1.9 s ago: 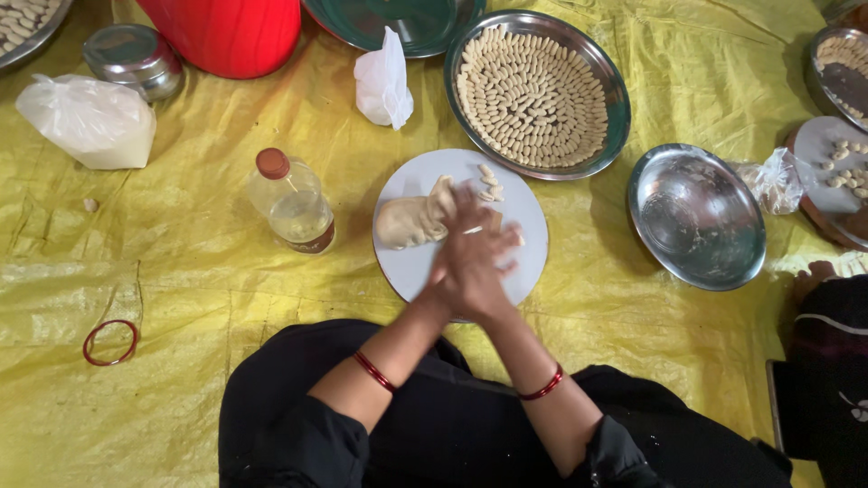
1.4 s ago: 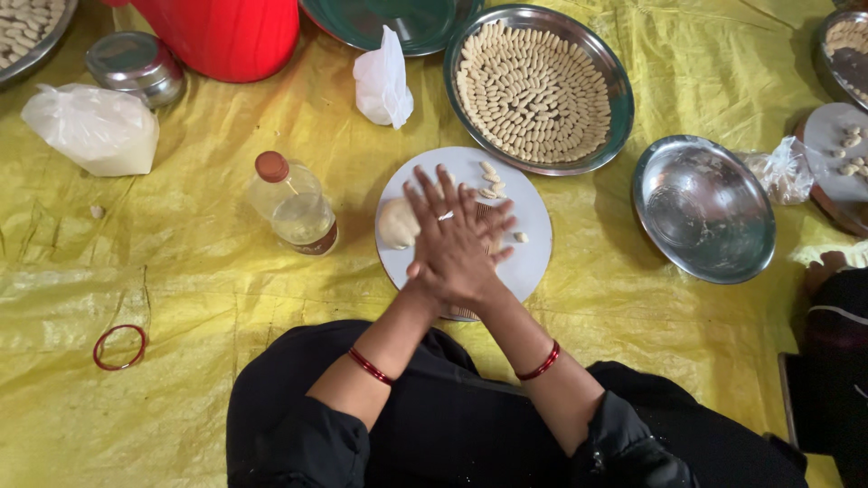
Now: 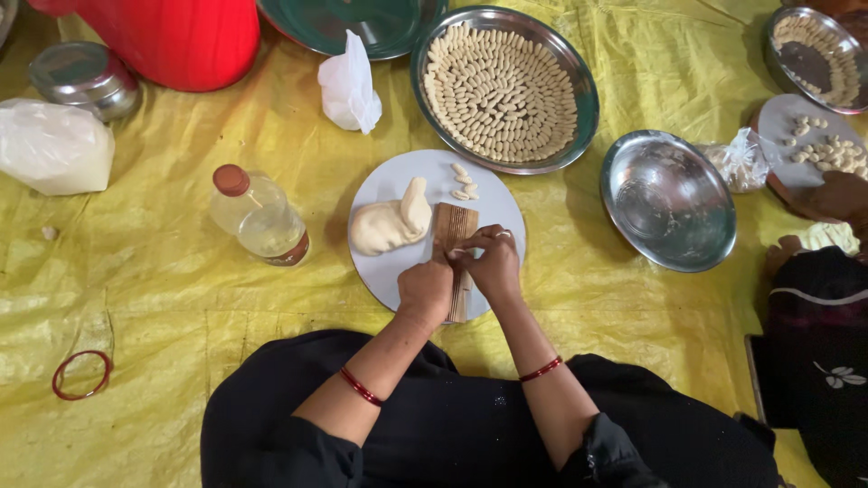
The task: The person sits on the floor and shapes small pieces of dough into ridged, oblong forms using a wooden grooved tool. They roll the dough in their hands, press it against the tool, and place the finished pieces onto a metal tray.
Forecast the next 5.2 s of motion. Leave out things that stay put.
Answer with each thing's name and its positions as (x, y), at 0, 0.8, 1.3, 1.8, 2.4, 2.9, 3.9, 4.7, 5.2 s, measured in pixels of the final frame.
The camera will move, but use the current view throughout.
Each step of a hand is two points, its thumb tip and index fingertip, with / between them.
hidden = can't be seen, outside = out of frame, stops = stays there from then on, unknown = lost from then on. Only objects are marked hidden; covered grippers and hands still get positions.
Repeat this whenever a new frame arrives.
small dough piece: (457, 252) (471, 195) stops
small dough piece: hidden hidden hidden (441, 257) hidden hidden (476, 238) (474, 244) (473, 228)
left hand: (440, 272)/(436, 251) (443, 280)/(441, 252) (444, 274)/(437, 240) (426, 202)/(458, 196) (402, 202)/(454, 181) (401, 205)/(475, 196) (459, 240)/(455, 243) (442, 279)/(445, 282) (442, 278)/(443, 247)
right hand: (456, 253)/(465, 242) (467, 208)/(481, 196) (488, 219)/(495, 202) (456, 251)/(464, 219) (396, 274)/(403, 218) (383, 284)/(403, 206) (475, 240)/(481, 233) (468, 244)/(477, 225) (475, 236)/(487, 211)

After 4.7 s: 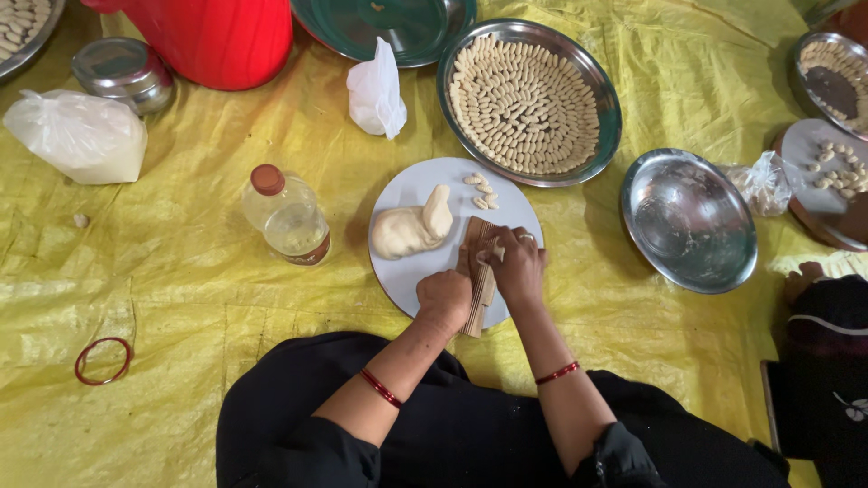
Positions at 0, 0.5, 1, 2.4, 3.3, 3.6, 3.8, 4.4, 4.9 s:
large lump of dough: (411, 228) (411, 228) (411, 228) (411, 228) (411, 228) (441, 215) (435, 212) (427, 231) (418, 236)
small dough piece: (488, 256) (487, 240) (508, 221) stops
left hand: (455, 290)/(458, 293) (455, 289)/(456, 258) (443, 329)/(414, 296) (521, 419)/(505, 393) (486, 310)/(476, 296) (465, 237)/(451, 207) (467, 227)/(445, 191) (451, 208)/(456, 206) (454, 218)/(449, 183)
right hand: (482, 256)/(492, 237) (489, 248)/(502, 223) (758, 248)/(740, 230) outside (661, 338)/(653, 314) (533, 344)/(529, 327) (525, 350)/(516, 342) (519, 350)/(509, 344) (477, 250)/(473, 214)

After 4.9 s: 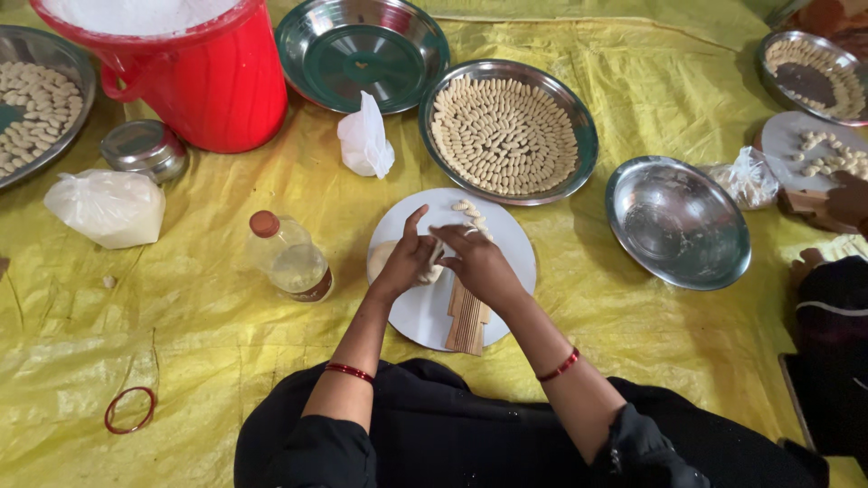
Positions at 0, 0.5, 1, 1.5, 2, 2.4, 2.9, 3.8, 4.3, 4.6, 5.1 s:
small dough piece: hidden hidden hidden hidden (520, 250) (511, 248) hidden hidden (503, 218) stops
left hand: (431, 240)/(424, 210) (436, 243)/(447, 254) (446, 251)/(449, 265) (448, 264)/(436, 277) (441, 247)/(437, 264) (444, 243)/(446, 260) (444, 242)/(449, 256) (441, 248)/(447, 259) (444, 249)/(438, 231) (445, 264)/(416, 215) (466, 269)/(461, 237)
right hand: (446, 264)/(436, 232) (438, 249)/(438, 240) (456, 263)/(442, 245) (451, 269)/(458, 272) (523, 257)/(512, 258) (510, 259)/(518, 261) (492, 257)/(493, 247) (453, 257)/(462, 227) (441, 305)/(448, 258) (440, 279)/(434, 245) (458, 274)/(454, 262)

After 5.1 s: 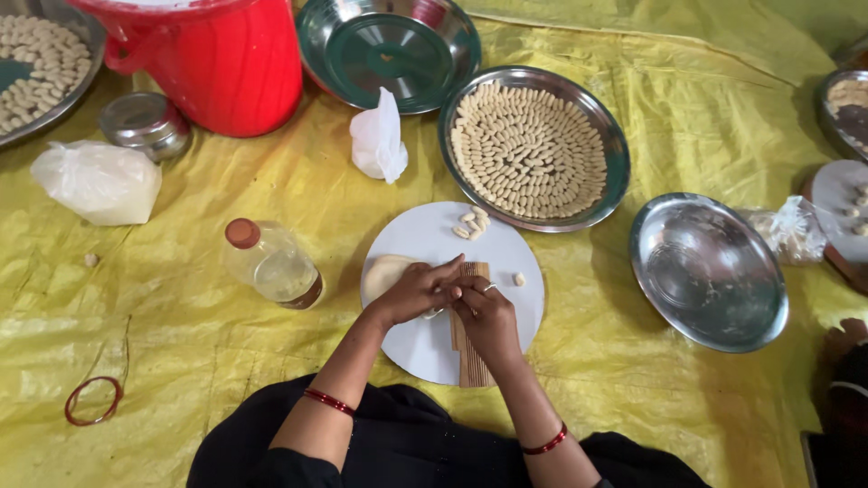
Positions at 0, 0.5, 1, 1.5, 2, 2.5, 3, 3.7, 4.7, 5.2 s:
small dough piece: hidden hidden hidden (544, 254) (506, 275) stops
left hand: (461, 294)/(462, 255) (455, 298)/(455, 293) (455, 296)/(449, 301) (452, 282)/(436, 298) (449, 278)/(450, 292) (449, 284)/(433, 235) (454, 293)/(456, 284) (451, 291)/(434, 309) (435, 262)/(433, 231) (452, 287)/(451, 292)
right hand: (450, 301)/(447, 288) (472, 289)/(462, 278) (457, 297)/(455, 291) (546, 262)/(535, 260) (528, 272)/(526, 266) (459, 288)/(453, 264) (462, 285)/(456, 275) (469, 298)/(466, 296) (447, 293)/(441, 275) (471, 287)/(453, 269)

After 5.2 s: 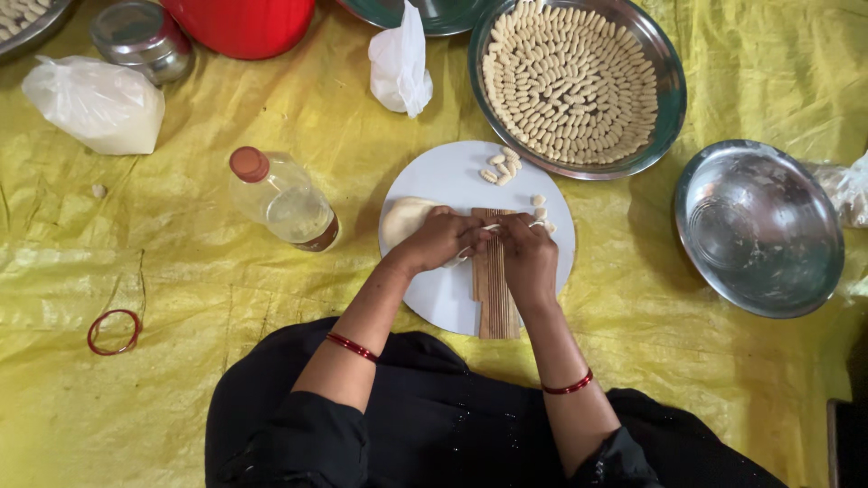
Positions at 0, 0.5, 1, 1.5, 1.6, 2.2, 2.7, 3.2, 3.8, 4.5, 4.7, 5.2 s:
left hand: (486, 234)/(483, 240) (484, 243)/(478, 250) (482, 223)/(466, 244) (472, 210)/(485, 200) (467, 208)/(483, 184) (492, 247)/(491, 228) (486, 240)/(484, 236) (481, 237)/(476, 248) (478, 226)/(463, 247) (483, 231)/(476, 186) (484, 236)/(470, 174) (486, 237)/(482, 238)
right hand: (508, 236)/(490, 215) (493, 247)/(491, 238) (585, 207)/(581, 207) (527, 225)/(524, 210) (491, 240)/(486, 222) (506, 228)/(506, 223) (498, 236)/(482, 224) (513, 240)/(506, 245) (577, 212)/(585, 204) (488, 236)/(476, 214) (478, 245)/(465, 215) (497, 229)/(488, 218)

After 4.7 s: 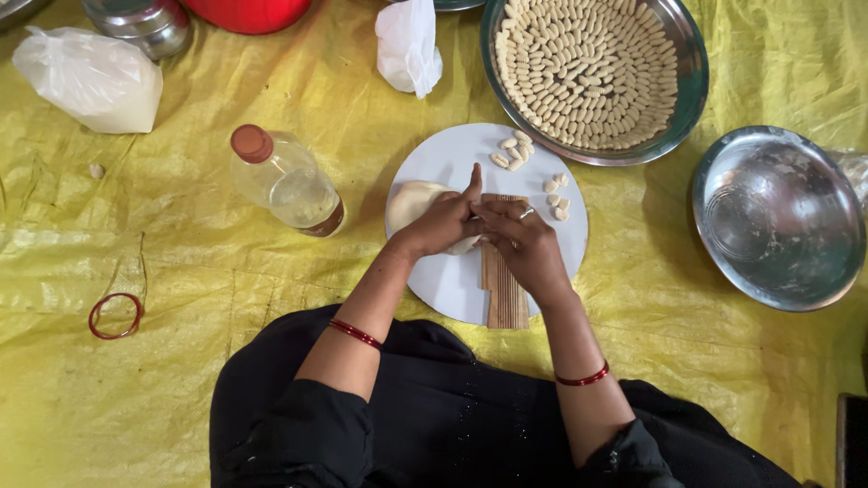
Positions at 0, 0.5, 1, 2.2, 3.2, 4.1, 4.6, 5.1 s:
large lump of dough: (427, 216) (425, 214) (426, 213) (434, 216) (428, 213) (439, 211) (428, 244) (428, 244)
small dough piece: hidden hidden hidden hidden (485, 218) (548, 208) (501, 273) hidden
left hand: (492, 226)/(479, 160) (495, 226)/(489, 227) (492, 225)/(475, 237) (480, 196)/(493, 176) (491, 227)/(495, 226) (455, 179)/(460, 184) (469, 207)/(500, 189) (444, 280)/(522, 230)
right hand: (487, 235)/(475, 204) (507, 219)/(499, 207) (499, 226)/(495, 217) (546, 203)/(548, 187) (505, 224)/(493, 210) (547, 214)/(541, 207) (514, 282)/(519, 262) (423, 333)/(471, 231)

